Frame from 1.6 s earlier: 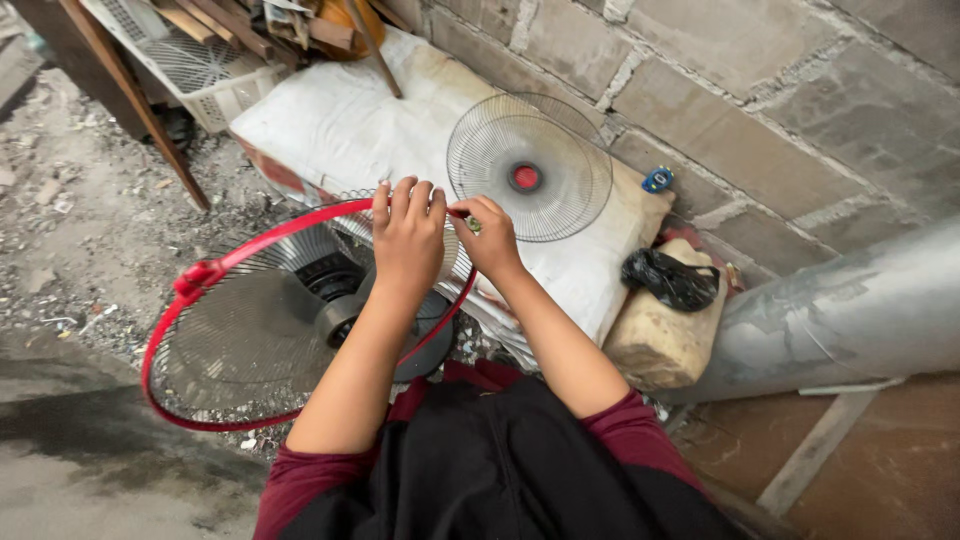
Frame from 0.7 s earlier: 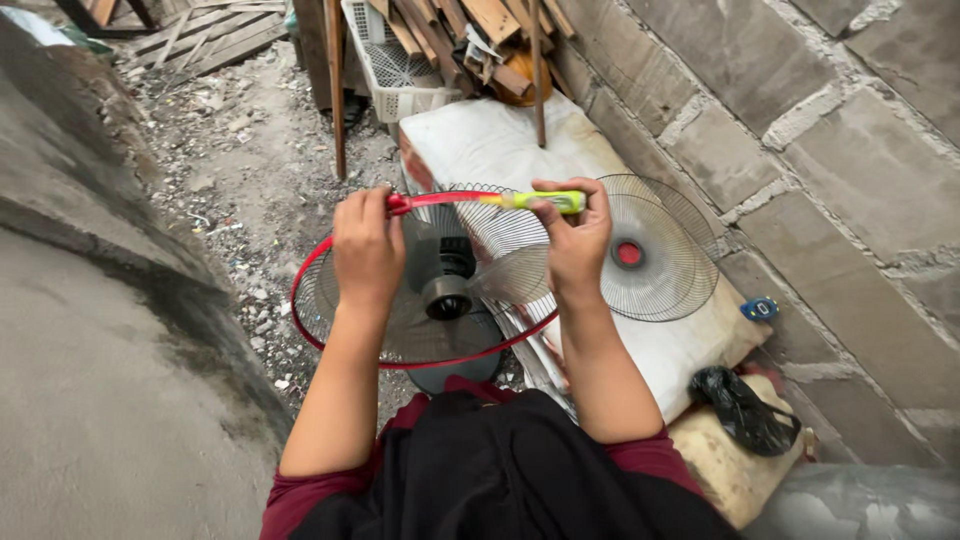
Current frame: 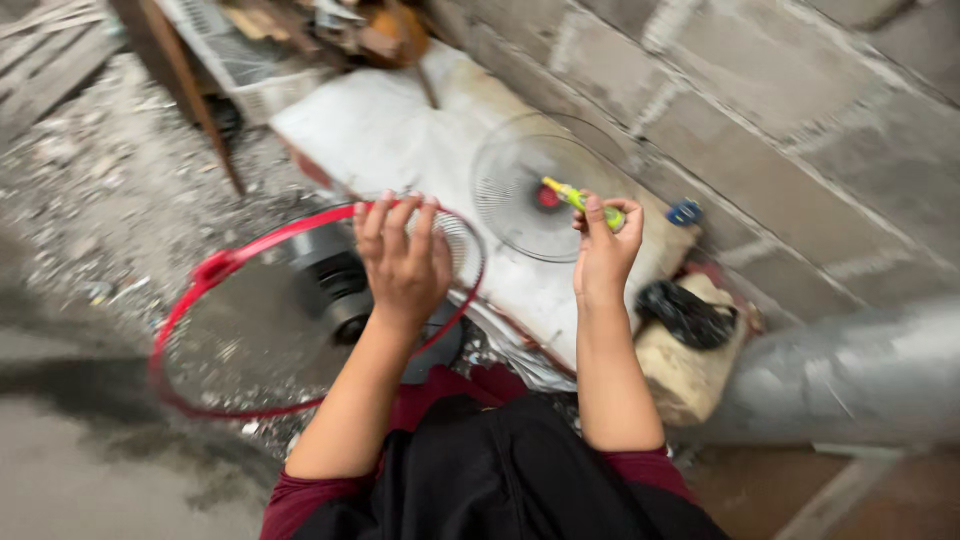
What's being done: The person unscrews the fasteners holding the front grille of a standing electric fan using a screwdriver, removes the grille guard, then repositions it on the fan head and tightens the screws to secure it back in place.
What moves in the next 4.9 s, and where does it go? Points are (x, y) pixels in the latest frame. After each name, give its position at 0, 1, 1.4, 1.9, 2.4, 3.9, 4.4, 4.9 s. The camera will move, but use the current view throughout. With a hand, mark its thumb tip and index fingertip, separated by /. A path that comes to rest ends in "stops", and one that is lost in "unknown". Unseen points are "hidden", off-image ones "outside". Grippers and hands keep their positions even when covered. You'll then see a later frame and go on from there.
black wire front grille with red cap: (550, 189) (476, 211) (510, 198) (544, 176) (582, 204) (617, 211) (623, 216) (633, 215)
yellow-green screwdriver: (582, 201) (550, 269) (593, 254) (632, 241) (724, 194) stops
standing fan with red rim: (330, 303) (498, 217) stops
left hand: (436, 231)/(431, 201) (497, 303)/(489, 277) (527, 295)/(514, 294) (555, 247)/(540, 246) (567, 170)/(546, 191) (604, 150)/(577, 173) (643, 168)/(612, 192) (611, 155)/(581, 184)
right hand: (593, 203)/(605, 205) (544, 284)/(559, 274) (567, 272)/(590, 266) (616, 250)/(626, 241) (657, 173)/(664, 155) (709, 164)/(706, 193) (672, 172)/(673, 190) (734, 164)/(732, 193)

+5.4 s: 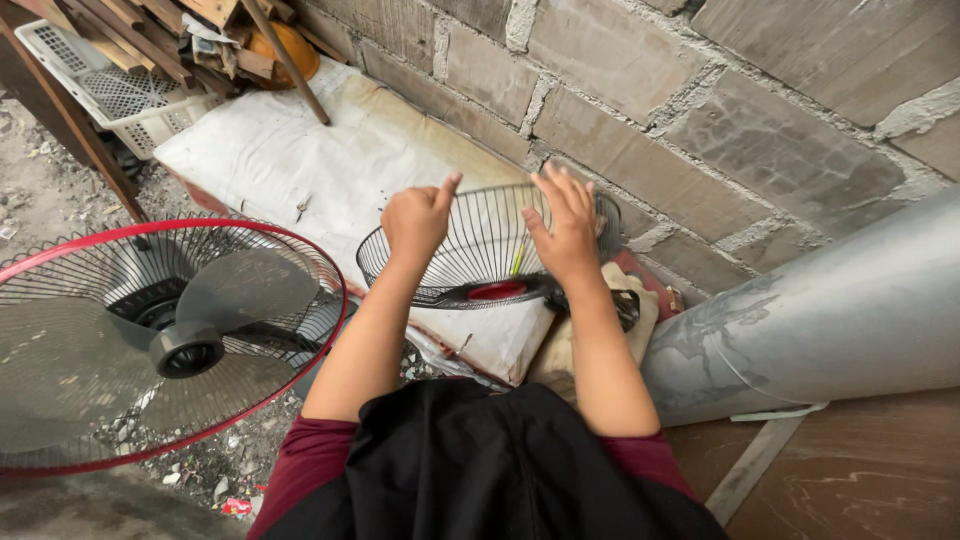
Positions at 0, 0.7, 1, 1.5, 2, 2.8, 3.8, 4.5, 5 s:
black wire front grille with red cap: (487, 252) (494, 203) (498, 212) (506, 262) (506, 265) (513, 287) (491, 306) (433, 310) (353, 348)
left hand: (455, 177)/(436, 216) (347, 140)/(366, 190) (374, 142)/(388, 191) (488, 197)/(464, 233) (454, 193)/(443, 230) (465, 216)/(446, 255) (471, 242)/(450, 276) (390, 261)/(381, 296) (267, 313)/(280, 330)
right hand: (527, 208)/(540, 177) (560, 221)/(598, 184) (569, 205)/(603, 173) (552, 198)/(567, 220) (609, 202)/(609, 232) (613, 242)/(620, 276) (552, 251)/(562, 275) (464, 236)/(476, 250) (406, 247)/(428, 273)

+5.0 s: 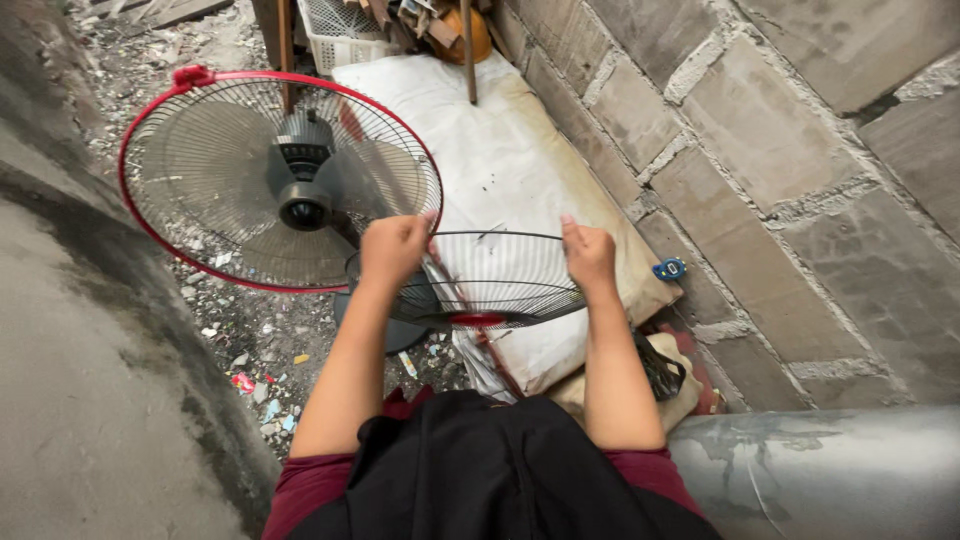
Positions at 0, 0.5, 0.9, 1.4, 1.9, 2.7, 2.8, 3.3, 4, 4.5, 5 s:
black wire front grille with red cap: (478, 282) (437, 280) (437, 281) (329, 291) (287, 301) (265, 322) (263, 321) (259, 320) (266, 300) (268, 274) (268, 266)
left hand: (436, 212)/(431, 235) (430, 217)/(411, 246) (344, 205)/(335, 244) (290, 241)/(265, 273) (142, 260)/(142, 303) (110, 282)/(110, 317) (109, 281)/(111, 315) (116, 277)/(117, 308) (125, 264)/(128, 292) (127, 236)/(125, 273) (122, 226)/(121, 266)
right hand: (564, 218)/(568, 251) (511, 227)/(513, 240) (550, 213)/(557, 251) (413, 217)/(420, 233) (441, 223)/(449, 260) (431, 244)/(437, 283) (428, 245)/(434, 284) (419, 247)/(427, 283) (421, 228)/(426, 264) (409, 207)/(407, 233) (411, 210)/(407, 226)

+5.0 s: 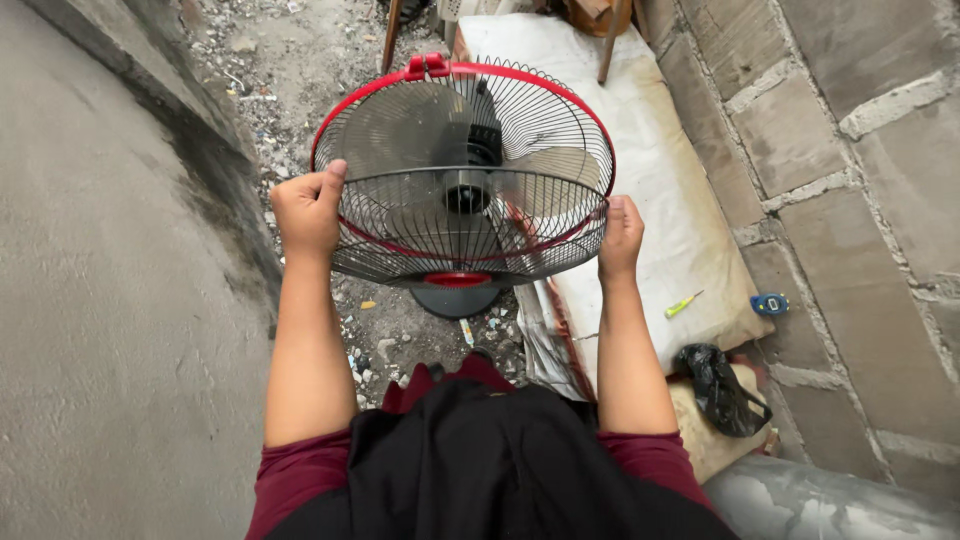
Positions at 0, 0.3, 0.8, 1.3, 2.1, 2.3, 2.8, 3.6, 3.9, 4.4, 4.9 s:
black wire front grille with red cap: (462, 231) (460, 223) (453, 215) (447, 206) (432, 195) (431, 193) (428, 186) (430, 181) (429, 181) (426, 181) (421, 179)
standing fan with red rim: (465, 177) (465, 177) (465, 177) (440, 177) (425, 180) (424, 180) (423, 174) (424, 168) (423, 169) (419, 170) (411, 170)
left hand: (339, 163)/(325, 205) (345, 154)/(332, 196) (345, 143)/(332, 185) (339, 131)/(330, 175) (314, 113)/(318, 134) (314, 112)/(315, 129) (313, 98)/(312, 118) (318, 88)/(319, 107) (313, 90)/(314, 105) (308, 92)/(301, 89) (390, 58)/(385, 40)
right hand: (617, 197)/(601, 211) (614, 187)/(607, 188) (604, 172)/(596, 179) (582, 176)/(589, 149) (573, 168)/(574, 153) (572, 167)/(573, 151) (575, 168)/(572, 146) (562, 140)/(568, 145) (564, 138)/(567, 142) (566, 135)/(567, 142) (558, 133)/(561, 140)

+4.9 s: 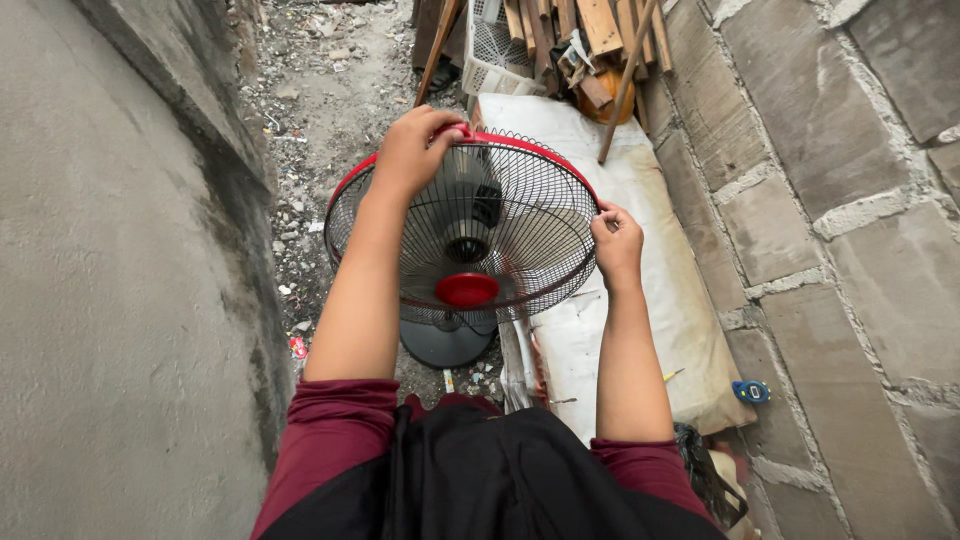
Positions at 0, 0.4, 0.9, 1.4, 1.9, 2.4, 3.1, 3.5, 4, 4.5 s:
black wire front grille with red cap: (465, 237) (460, 237) (463, 236) (468, 236) (491, 239) (505, 243) (516, 251) (518, 253) (523, 254) (528, 253)
standing fan with red rim: (466, 229) (462, 231) (463, 230) (472, 229) (492, 235) (504, 238) (515, 246) (516, 248) (521, 250) (527, 248)
left hand: (458, 134)/(457, 120) (450, 127)/(448, 128) (396, 151)/(396, 125) (347, 189)/(350, 172) (352, 262)/(357, 217) (367, 262)/(369, 238) (383, 289)/(383, 254) (393, 286)/(387, 266) (386, 265)/(389, 239) (390, 254)/(393, 237)
right hand: (592, 212)/(593, 218) (588, 214)/(589, 219) (591, 212)/(591, 217) (606, 207)/(604, 212) (630, 211)/(626, 216) (645, 218)/(642, 223) (656, 227)/(654, 232) (658, 232)/(656, 239) stops

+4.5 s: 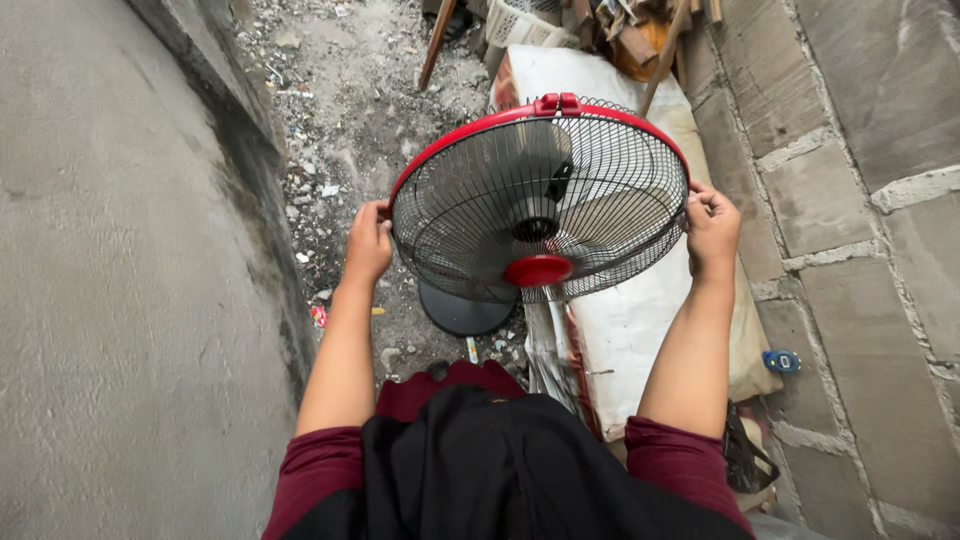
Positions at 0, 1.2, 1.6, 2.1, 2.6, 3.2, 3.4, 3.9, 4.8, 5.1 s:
black wire front grille with red cap: (538, 214) (552, 209) (559, 210) (566, 213) (569, 216) (560, 217) (555, 217) (553, 217) (543, 218) (544, 222)
standing fan with red rim: (537, 208) (552, 205) (560, 205) (564, 207) (569, 210) (561, 212) (557, 212) (553, 212) stops
left hand: (388, 215)/(390, 197) (426, 168)/(426, 157) (453, 154)/(461, 126) (485, 138)/(485, 123) (548, 125)/(549, 105) (572, 111)/(555, 110) (562, 105)/(552, 107) (537, 128)/(540, 105) (565, 101)/(559, 98) (548, 129)/(548, 115)
right hand: (688, 190)/(685, 195) (693, 192)/(691, 200) (695, 193)/(692, 201) (698, 194)/(694, 202) (697, 200)/(695, 208) (685, 203)/(682, 208) (684, 203)/(681, 209) (679, 205)/(676, 211) stops

